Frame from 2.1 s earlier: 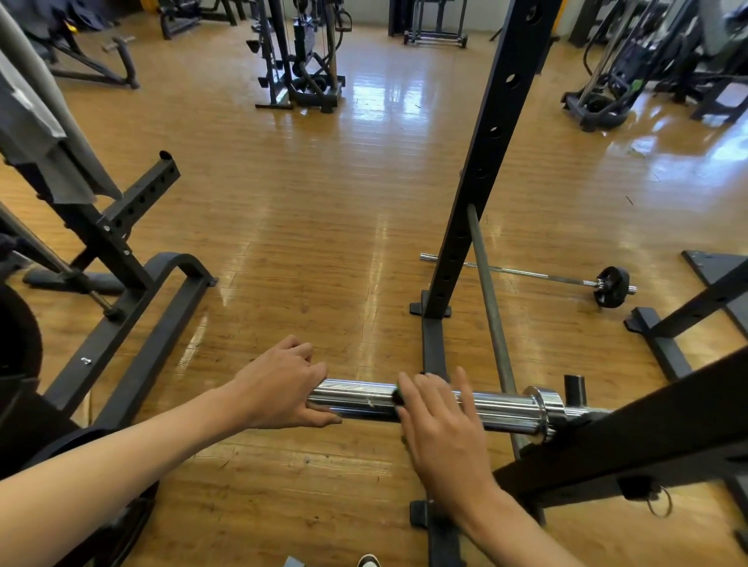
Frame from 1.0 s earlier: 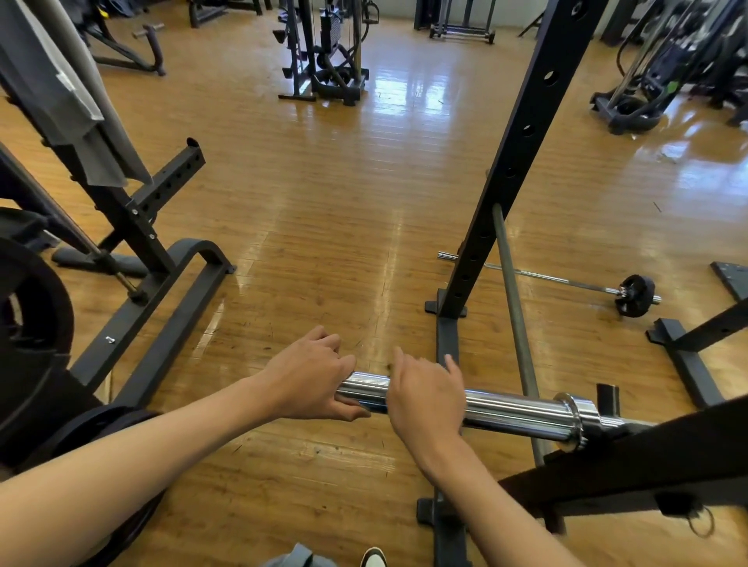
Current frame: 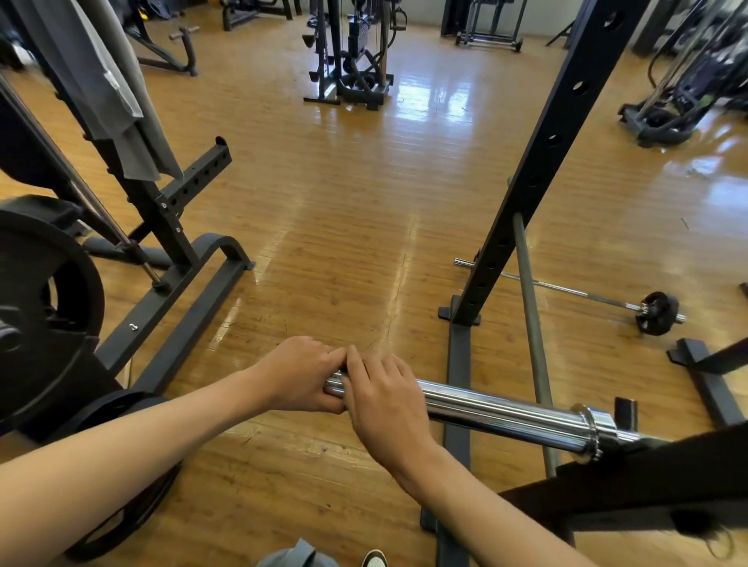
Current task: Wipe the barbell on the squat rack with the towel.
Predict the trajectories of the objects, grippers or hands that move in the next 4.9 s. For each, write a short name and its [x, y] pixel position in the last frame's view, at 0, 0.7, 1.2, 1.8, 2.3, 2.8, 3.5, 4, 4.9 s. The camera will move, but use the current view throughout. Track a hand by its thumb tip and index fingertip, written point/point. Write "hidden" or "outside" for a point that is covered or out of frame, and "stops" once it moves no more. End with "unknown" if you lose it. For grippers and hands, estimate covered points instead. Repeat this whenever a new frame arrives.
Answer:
small dark grey and green towel: hidden hidden hidden [386, 381] [323, 375] [310, 353] [328, 373] [365, 377] [416, 375]
left hand: [352, 398]/[338, 371] [355, 401]/[333, 374] [360, 403]/[335, 372] [356, 394]/[341, 362] [299, 366]/[291, 310] [315, 426]/[302, 338] [301, 432]/[298, 351] [290, 431]/[297, 351] [302, 420]/[305, 338]
right hand: [352, 378]/[356, 367] [355, 376]/[356, 373] [452, 385]/[452, 403] [392, 391]/[396, 363] [327, 386]/[335, 352] [310, 401]/[309, 348] [334, 395]/[333, 349] [361, 395]/[358, 358] [421, 371]/[424, 391]

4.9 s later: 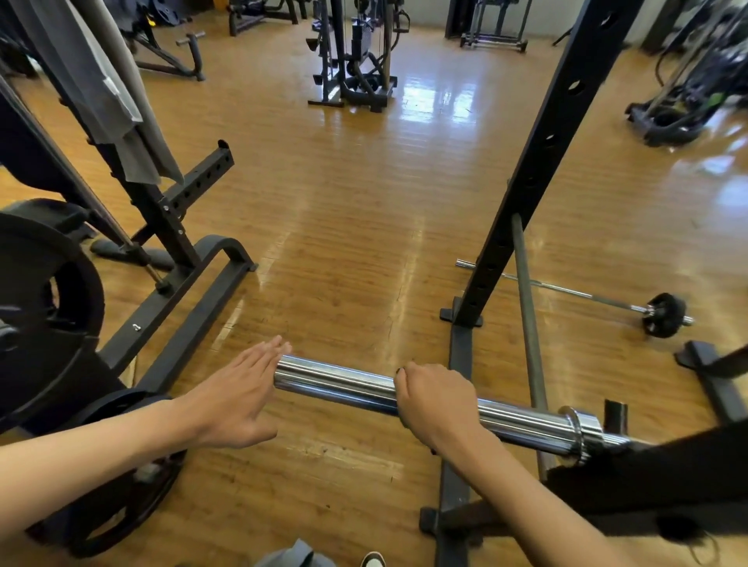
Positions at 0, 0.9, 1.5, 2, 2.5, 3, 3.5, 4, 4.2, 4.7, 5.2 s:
small dark grey and green towel: [401, 376] [343, 366] [395, 400] [313, 366] [349, 391] [402, 385] [446, 378] [469, 381] [399, 367] [375, 303] [324, 194]
left hand: [286, 420]/[292, 339] [284, 425]/[291, 354] [301, 407]/[301, 350] [313, 406]/[314, 346] [346, 422]/[340, 345] [378, 394]/[371, 359] [384, 388]/[374, 361] [380, 386]/[371, 368] [379, 388]/[371, 358] [359, 305]/[356, 263] [273, 175]/[290, 153]
right hand: [406, 372]/[409, 392] [354, 380]/[355, 389] [393, 421]/[395, 369] [304, 369]/[328, 344] [345, 407]/[365, 359] [403, 380]/[407, 370] [452, 371]/[449, 398] [475, 378]/[478, 403] [398, 361]/[406, 387] [377, 272]/[383, 294] [329, 176]/[329, 174]

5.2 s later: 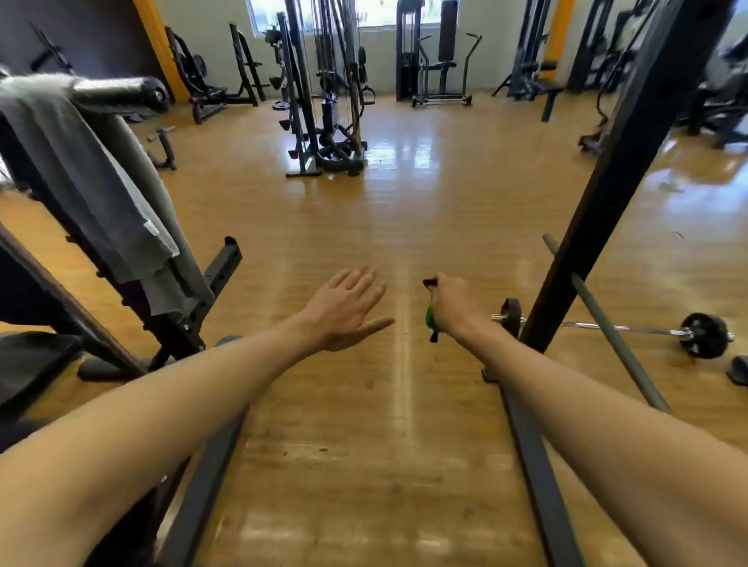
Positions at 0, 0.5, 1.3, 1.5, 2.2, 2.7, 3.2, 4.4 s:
small dark grey and green towel: [431, 316] [433, 288] [470, 215] [479, 194] [536, 147] [598, 126] [647, 132] outside
left hand: [392, 316]/[386, 277] [394, 257]/[392, 233] [441, 197]/[443, 188] [458, 178]/[461, 171] [525, 131]/[535, 126] [590, 112]/[601, 108] [652, 122]/[665, 122] outside
right hand: [435, 296]/[430, 291] [435, 266]/[433, 260] [475, 193]/[475, 206] [483, 173]/[484, 186] [545, 130]/[541, 139] [609, 111]/[605, 117] [667, 115]/[663, 126] outside

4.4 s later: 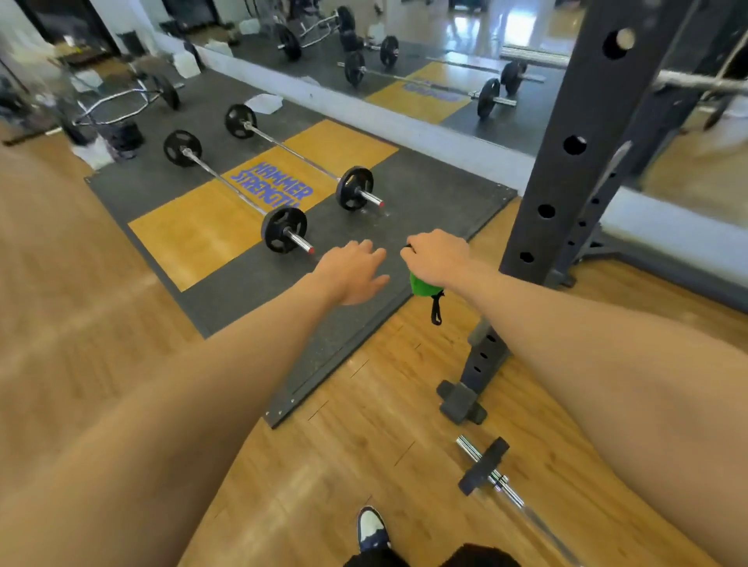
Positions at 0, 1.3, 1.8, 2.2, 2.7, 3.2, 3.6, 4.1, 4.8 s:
small dark grey and green towel: [424, 288] [408, 87] [409, 46] [406, 30] [364, 21] [331, 8] [308, 3] [276, 9] [257, 21]
left hand: [386, 275]/[374, 257] [392, 83]/[394, 81] [399, 42]/[398, 44] [396, 26]/[393, 29] [351, 19]/[346, 23] [318, 3]/[312, 7] outside/[291, 1] [263, 3]/[259, 2] [240, 6]/[237, 9]
right hand: [408, 243]/[418, 262] [405, 65]/[408, 76] [406, 30]/[409, 37] [399, 16]/[404, 22] [355, 13]/[360, 16] outside/[327, 2] outside [267, 2]/[271, 6] [250, 15]/[254, 20]

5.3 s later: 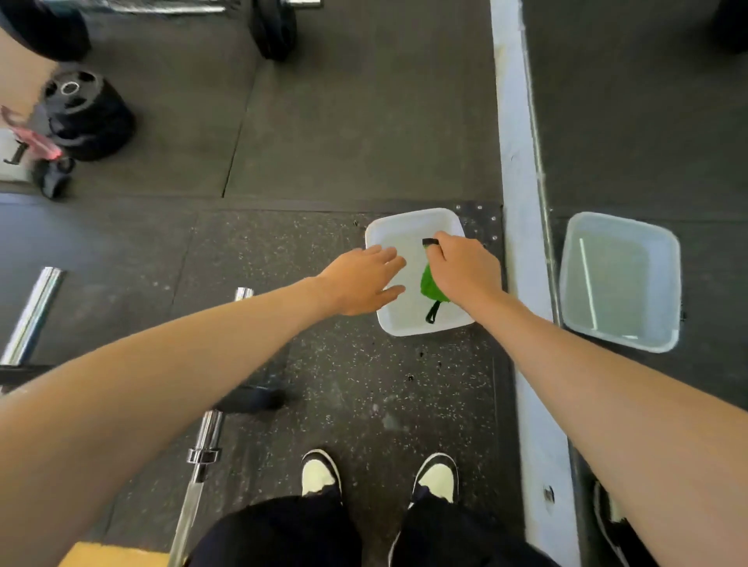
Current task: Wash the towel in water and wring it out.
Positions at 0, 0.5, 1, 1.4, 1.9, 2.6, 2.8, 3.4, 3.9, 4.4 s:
small dark grey and green towel: [432, 284] [410, 298] [425, 298] [416, 291] [408, 294] [410, 303] [420, 300] [411, 306] [409, 305] [419, 304]
left hand: [401, 285]/[398, 262] [411, 307]/[405, 285] [420, 298]/[409, 295] [409, 281]/[411, 289] [406, 283]/[412, 288] [406, 286]/[417, 292] [405, 282]/[419, 291] [401, 290]/[413, 295] stops
right hand: [441, 240]/[442, 259] [411, 304]/[414, 287] [443, 294]/[443, 287] [421, 278]/[423, 285] [408, 275]/[407, 285] [409, 279]/[407, 293] [424, 270]/[426, 288] [409, 277]/[411, 297] [412, 285]/[410, 295] [431, 283]/[433, 291]

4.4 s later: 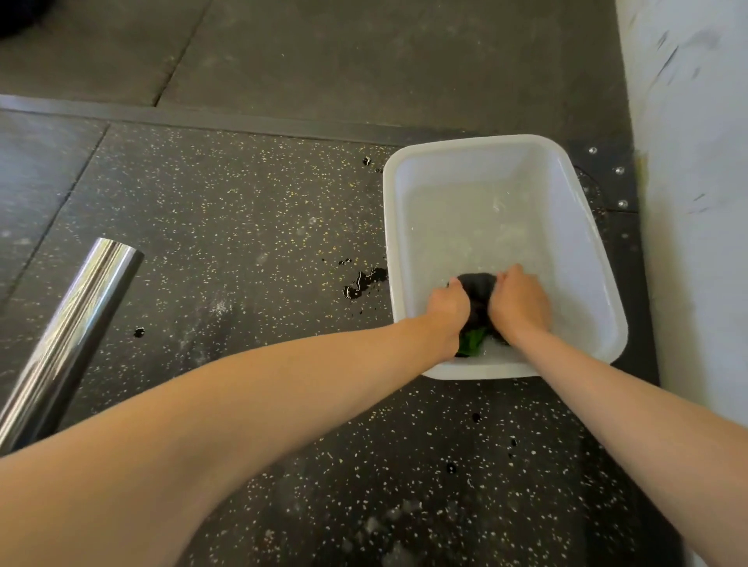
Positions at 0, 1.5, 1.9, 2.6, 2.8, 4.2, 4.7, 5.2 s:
small dark grey and green towel: [476, 311] [459, 318] [485, 314] [486, 269] [455, 288] hidden [512, 272] [510, 256]
left hand: [454, 284]/[461, 297] [445, 268]/[470, 285] [454, 311]/[458, 311] [497, 296]/[515, 273] [480, 284]/[498, 275] [480, 272]/[478, 276] [496, 313]/[497, 286] [483, 274]/[480, 278]
right hand: [505, 273]/[504, 288] [458, 257]/[458, 286] [522, 264]/[530, 276] [502, 287]/[472, 203] [504, 259]/[499, 241] [506, 287]/[508, 292] [540, 272]/[530, 266] [492, 323]/[517, 305]

